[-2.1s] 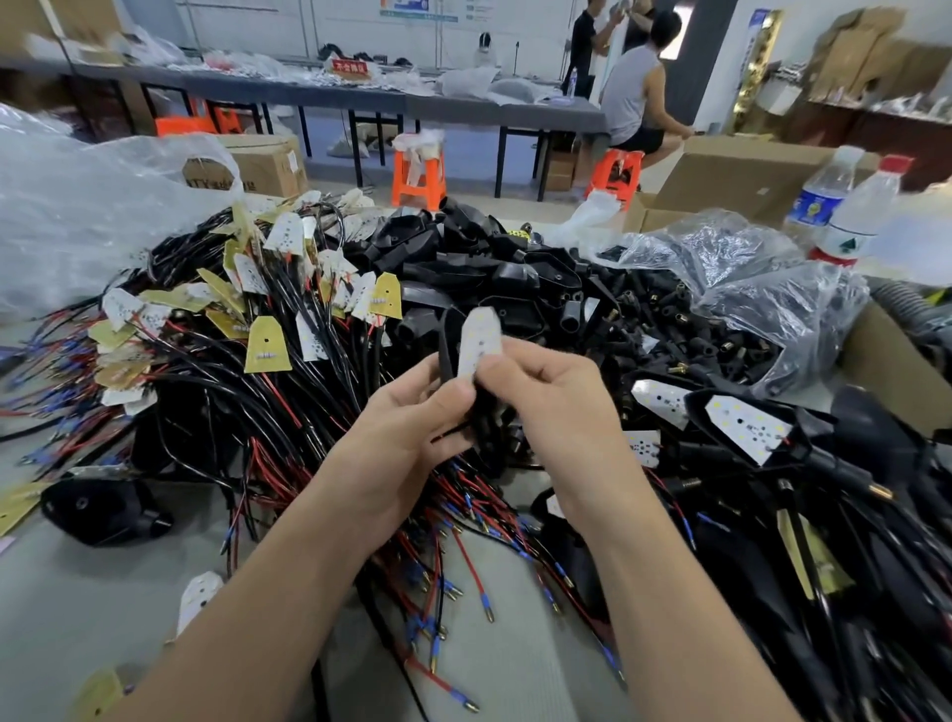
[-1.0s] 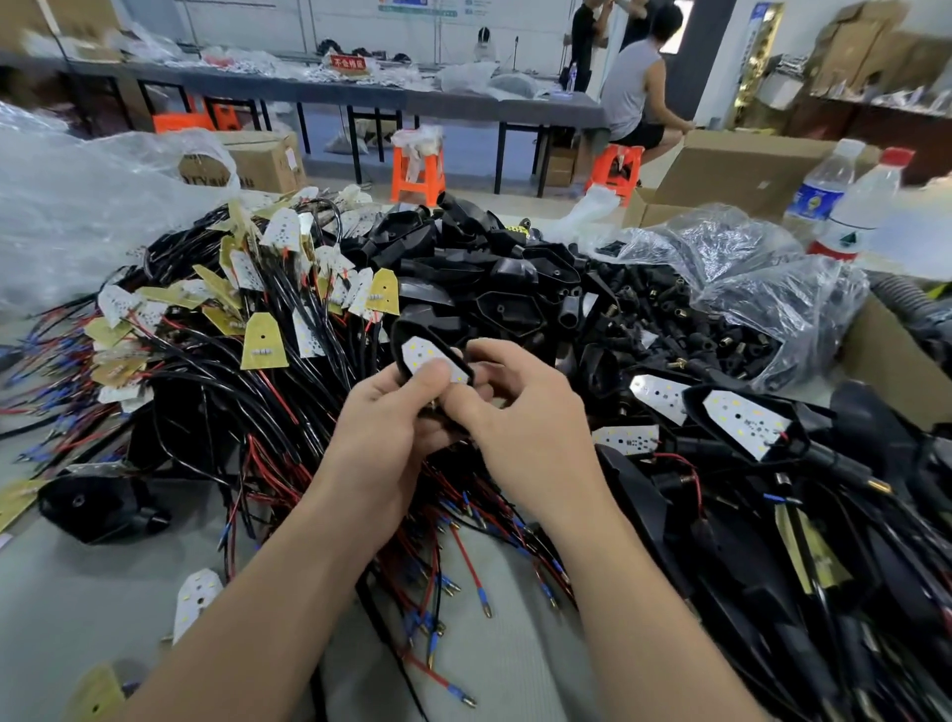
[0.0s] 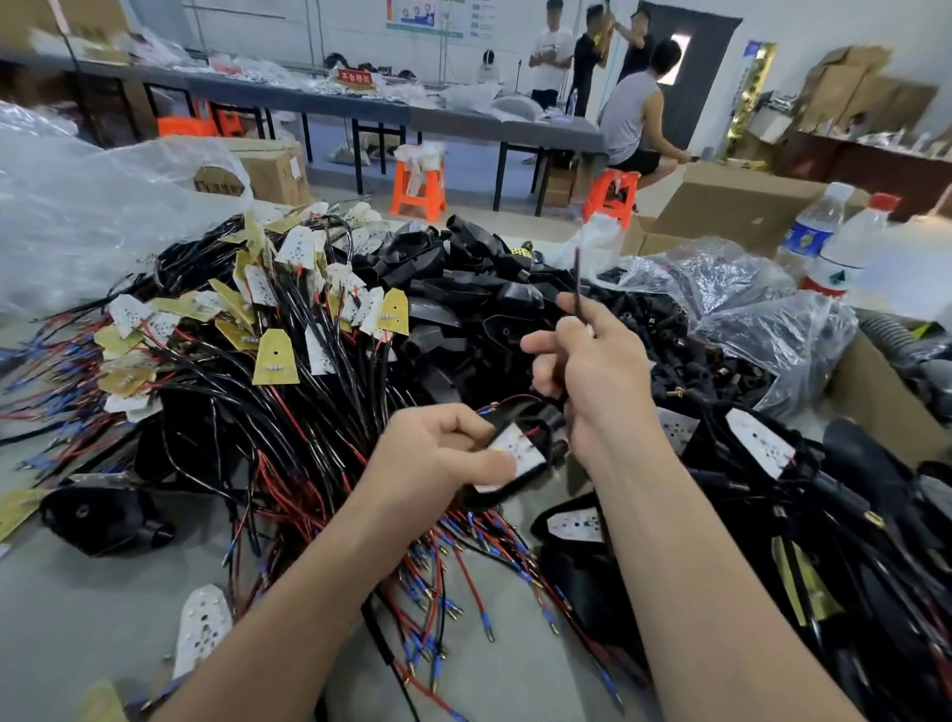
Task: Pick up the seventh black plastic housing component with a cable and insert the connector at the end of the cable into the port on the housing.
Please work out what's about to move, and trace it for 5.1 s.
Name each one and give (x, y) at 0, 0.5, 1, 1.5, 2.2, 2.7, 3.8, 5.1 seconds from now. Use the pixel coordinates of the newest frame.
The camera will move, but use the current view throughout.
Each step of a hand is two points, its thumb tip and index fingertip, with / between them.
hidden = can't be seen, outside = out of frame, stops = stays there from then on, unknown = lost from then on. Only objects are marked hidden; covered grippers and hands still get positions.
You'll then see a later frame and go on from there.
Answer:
black lamp housing with LED board and cable: (513, 454) (555, 672) (541, 697) (553, 719) (556, 718) outside outside (526, 711)
left hand: (515, 476)/(493, 465) (433, 378)/(457, 381) (430, 384)/(443, 376) (461, 411)/(468, 388) (460, 416)/(469, 399) (466, 416)/(471, 409) (457, 416)/(463, 403) (492, 461)/(496, 454)
right hand: (567, 325)/(554, 303) (492, 462)/(478, 490) (498, 456)/(481, 461) (645, 366)/(654, 379) (612, 417)/(639, 420) (642, 362)/(639, 375) (543, 405)/(567, 390) (534, 407)/(548, 395)

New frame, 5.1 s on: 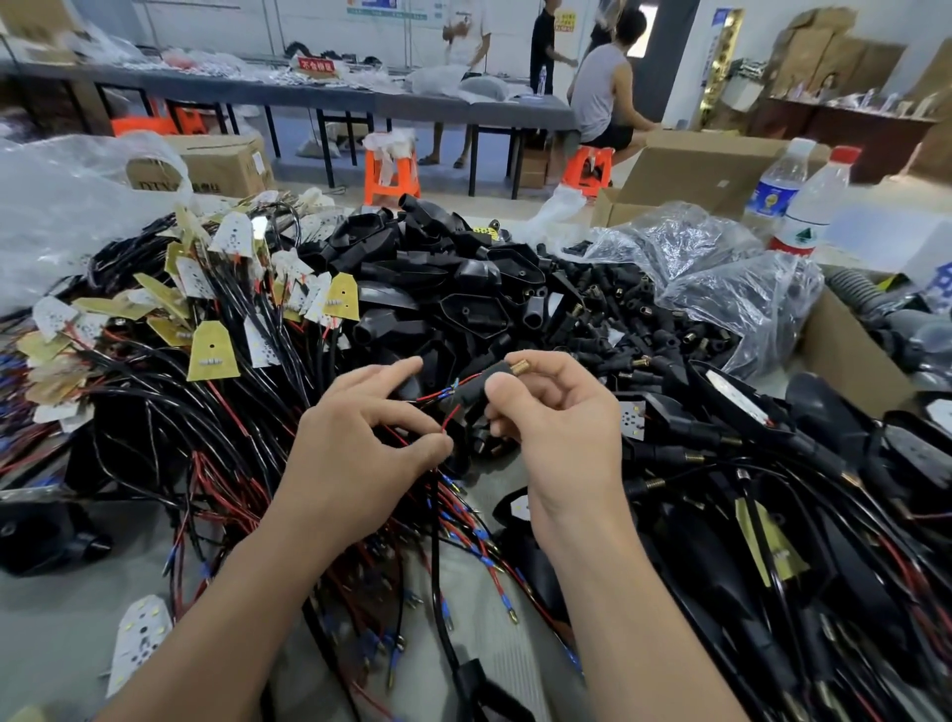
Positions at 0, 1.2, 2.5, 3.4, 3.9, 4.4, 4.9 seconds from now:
black lamp housing with LED board and cable: (491, 700) (496, 699) (480, 718) outside outside outside outside
black stem connector with brass tip: (483, 383) (479, 415) (380, 398) (389, 404) (395, 393) (412, 398) (405, 397)
left hand: (450, 444)/(452, 437) (467, 437)/(472, 419) (347, 360)/(386, 359) (357, 357)/(397, 370) (368, 356)/(402, 363) (378, 363)/(411, 371) (377, 361)/(404, 375)
right hand: (488, 384)/(501, 370) (530, 357)/(502, 362) (449, 426)/(462, 473) (424, 451)/(445, 491) (453, 403)/(478, 467) (484, 386)/(471, 412) (457, 394)/(451, 413)

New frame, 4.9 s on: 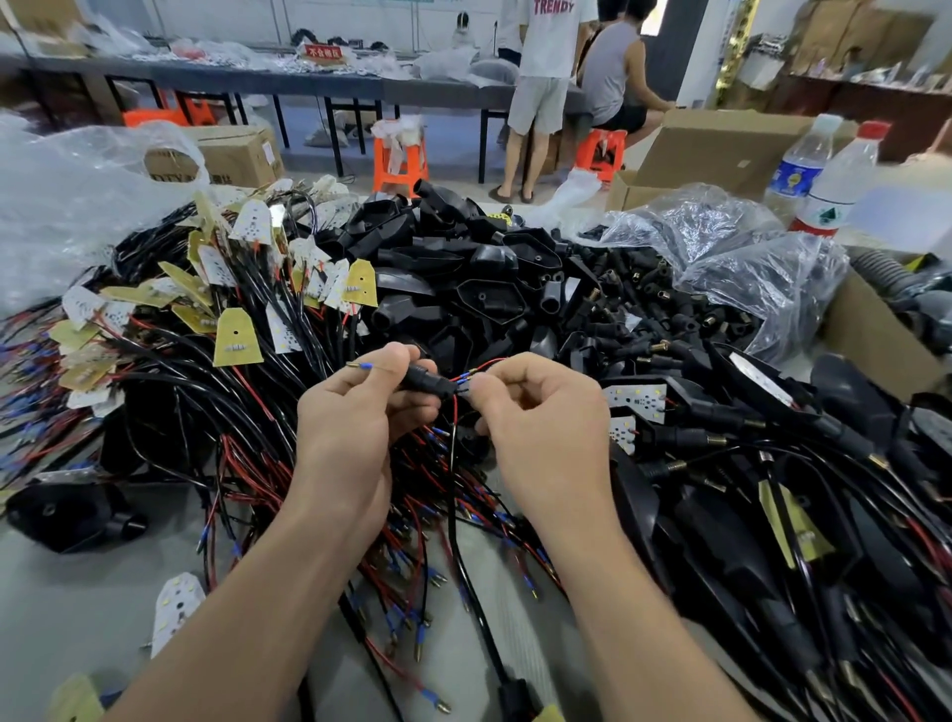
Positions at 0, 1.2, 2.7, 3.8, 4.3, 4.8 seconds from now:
black lamp housing with LED board and cable: (521, 706) (472, 604) (468, 605) (483, 596) (479, 597) (477, 590)
black stem connector with brass tip: (425, 381) (444, 396) (420, 382) (425, 367) (423, 375) (429, 377)
left hand: (398, 346)/(424, 360) (426, 345)/(448, 367) (388, 341)/(416, 359) (437, 363)/(436, 345) (440, 368)/(435, 353) (450, 376)/(448, 357)
right hand: (477, 378)/(472, 397) (476, 409)/(484, 434) (463, 402)/(458, 417) (469, 390)/(462, 410) (471, 407)/(461, 417) (470, 411)/(460, 420)

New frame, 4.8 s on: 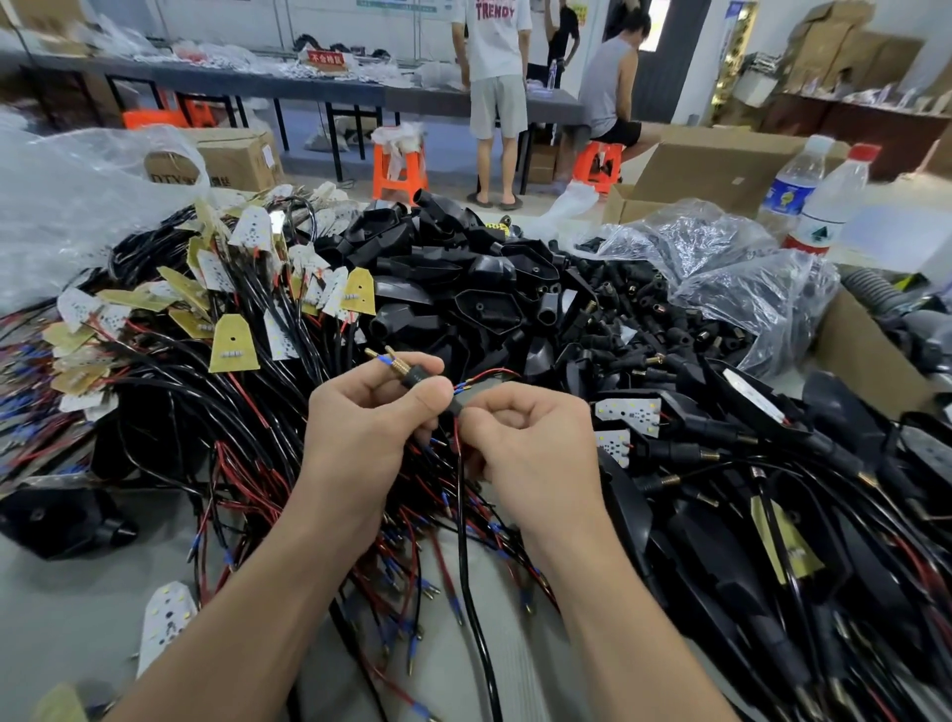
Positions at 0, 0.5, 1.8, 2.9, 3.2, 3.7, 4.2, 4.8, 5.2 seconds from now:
black lamp housing with LED board and cable: (470, 603) (467, 600) (507, 682) (428, 426) (426, 424) (425, 423) (422, 417) (430, 435) (445, 423)
black stem connector with brass tip: (427, 387) (426, 394) (405, 489) (508, 398) (510, 406) (505, 402) (489, 392) (488, 412) (503, 396)
left hand: (448, 386)/(446, 368) (403, 354)/(444, 366) (262, 292)/(304, 301) (424, 454)/(474, 414) (410, 453)/(440, 424) (409, 452)/(433, 430) (407, 445)/(435, 408) (417, 469)/(432, 456) (441, 461)/(427, 457)
right hand: (467, 422)/(456, 431) (453, 409)/(442, 397) (415, 528)/(409, 518) (484, 408)/(483, 390) (478, 443)/(468, 400) (466, 433)/(465, 390) (502, 383)/(502, 378) (505, 389)/(492, 388) (523, 365)/(513, 366)

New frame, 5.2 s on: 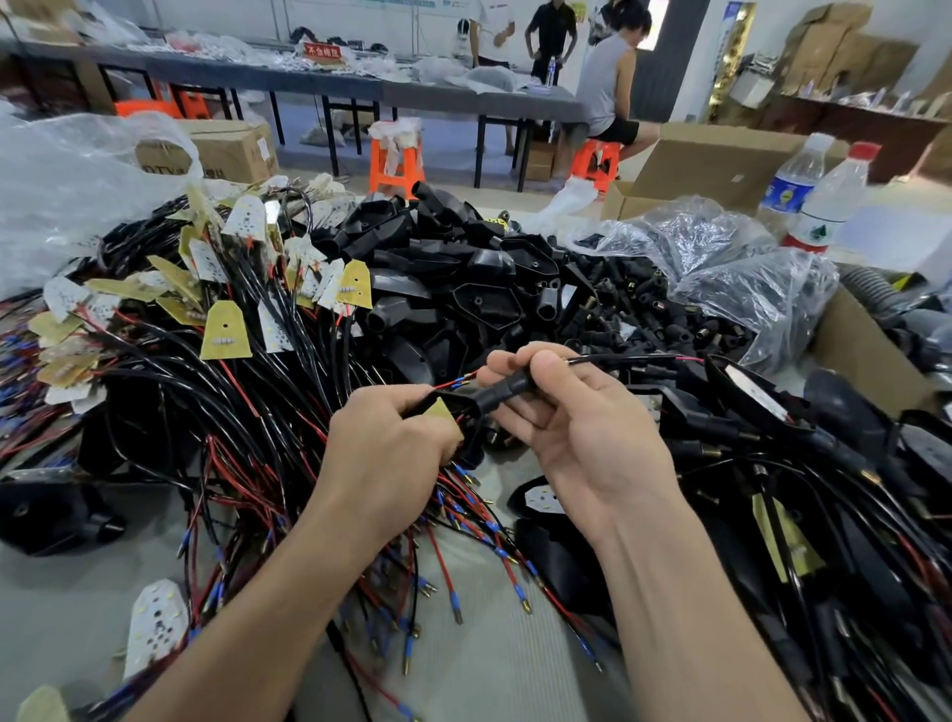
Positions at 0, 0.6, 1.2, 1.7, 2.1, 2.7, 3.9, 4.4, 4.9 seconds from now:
black lamp housing with LED board and cable: (443, 417) (446, 417) (448, 395) (458, 405) (462, 401) (425, 390) (460, 364) (778, 82) (738, 322)
black stem connector with brass tip: (503, 390) (491, 395) (528, 366) (511, 383) (520, 378) (495, 368) (561, 350) outside (839, 315)
left hand: (439, 455)/(425, 452) (441, 457)/(479, 402) (459, 394)/(454, 372) (453, 384)/(467, 378) (472, 399)/(479, 396) (424, 408)/(433, 364) (492, 370)/(499, 361) (765, 318)/(723, 273) (738, 414)/(720, 352)
right hand: (523, 358)/(514, 360) (490, 378)/(477, 378) (505, 367)/(510, 354) (500, 367)/(487, 385) (507, 366)/(504, 377) (531, 351)/(511, 348) (596, 313)/(560, 279) outside (890, 312)/(884, 334)

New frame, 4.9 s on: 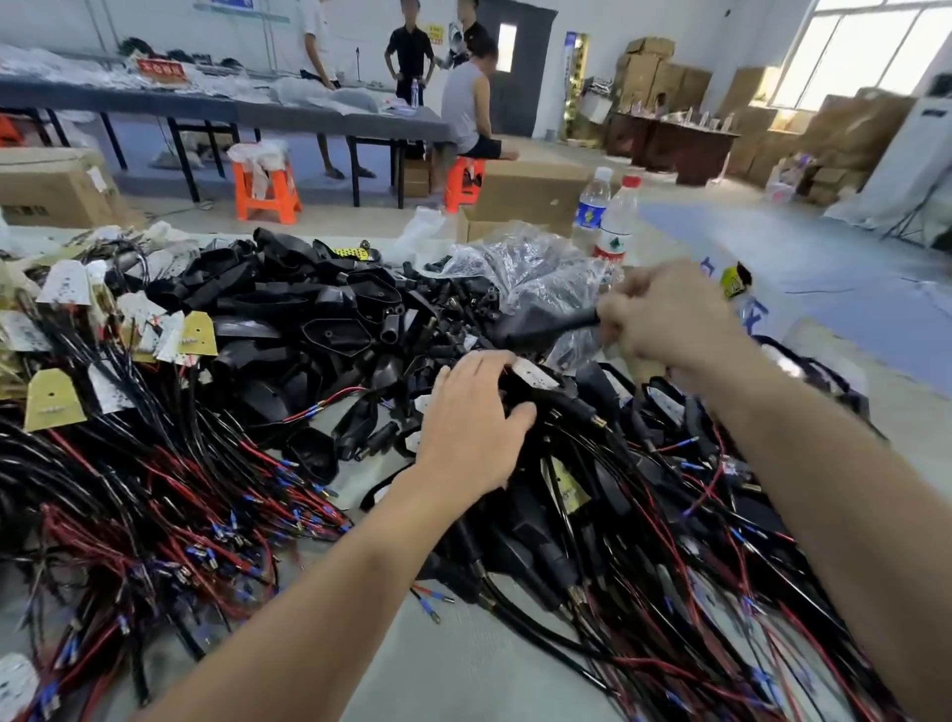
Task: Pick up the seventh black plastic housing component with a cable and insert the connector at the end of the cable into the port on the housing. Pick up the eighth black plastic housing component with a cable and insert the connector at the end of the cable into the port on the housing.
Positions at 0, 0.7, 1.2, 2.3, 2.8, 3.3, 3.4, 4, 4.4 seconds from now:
black lamp housing with LED board and cable: (531, 327) (515, 352) stops
black stem connector with brass tip: (580, 317) (557, 383) stops
black cable with LED board and red lead: hidden hidden hidden (323, 295) (359, 297) (394, 338) (403, 342) (390, 346) (414, 342)
empty black plastic housing: hidden hidden hidden hidden (230, 326) (230, 326) (230, 326) (234, 318) (312, 385)
left hand: (528, 399)/(513, 353) (391, 376)/(413, 364) (162, 400)/(134, 350) (197, 411)/(210, 358) (328, 396)/(344, 390) (312, 383)/(334, 410) (271, 352)/(288, 349) (202, 324)/(211, 302) (260, 396)/(277, 376)
right hand: (607, 312)/(604, 328) (437, 408)/(410, 389) (214, 419)/(221, 408) (320, 299)/(316, 328) (349, 326)/(330, 322) (376, 355)/(363, 358) (377, 364)/(365, 366) (337, 398)/(336, 396) (371, 361)/(371, 363)

